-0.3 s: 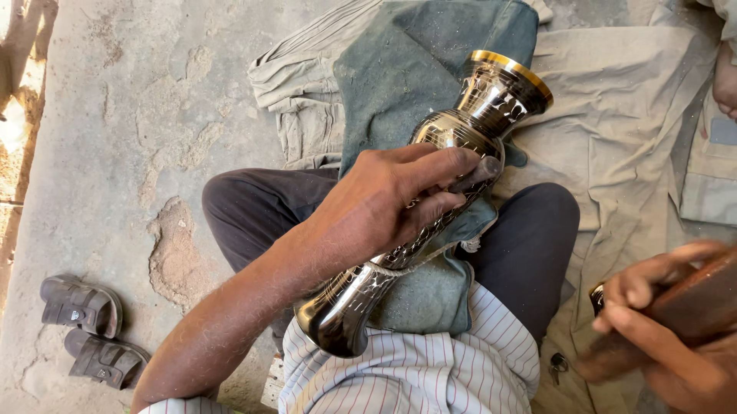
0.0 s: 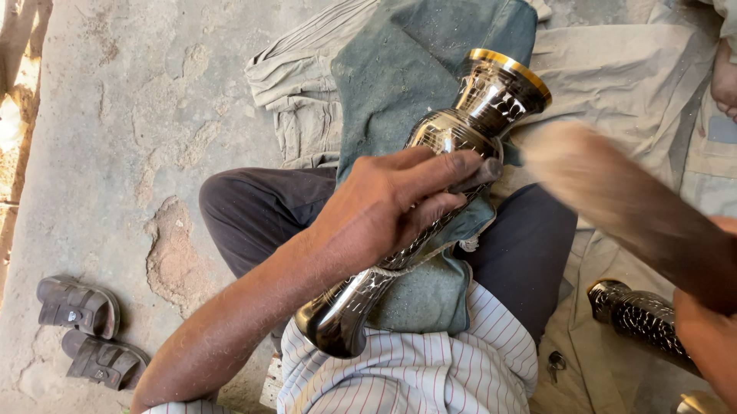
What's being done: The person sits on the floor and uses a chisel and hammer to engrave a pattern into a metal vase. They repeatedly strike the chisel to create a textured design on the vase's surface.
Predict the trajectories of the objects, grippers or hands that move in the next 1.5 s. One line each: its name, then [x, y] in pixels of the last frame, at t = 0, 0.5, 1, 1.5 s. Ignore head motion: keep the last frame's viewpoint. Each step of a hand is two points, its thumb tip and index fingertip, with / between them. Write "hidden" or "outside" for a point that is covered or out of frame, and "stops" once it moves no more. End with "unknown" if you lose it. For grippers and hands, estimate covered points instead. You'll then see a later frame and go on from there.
wooden mallet stick: [639, 213] [624, 209] [638, 199] [621, 225]
small metal chisel: [477, 176] [485, 181] [487, 182] [483, 191]
left hand: [460, 198]/[477, 155] [465, 204]/[482, 166] [467, 205]/[486, 167] [469, 210]/[489, 171]
right hand: [662, 283]/[686, 256] [678, 269]/[690, 248] [688, 258]/[687, 255] [673, 280]/[683, 259]

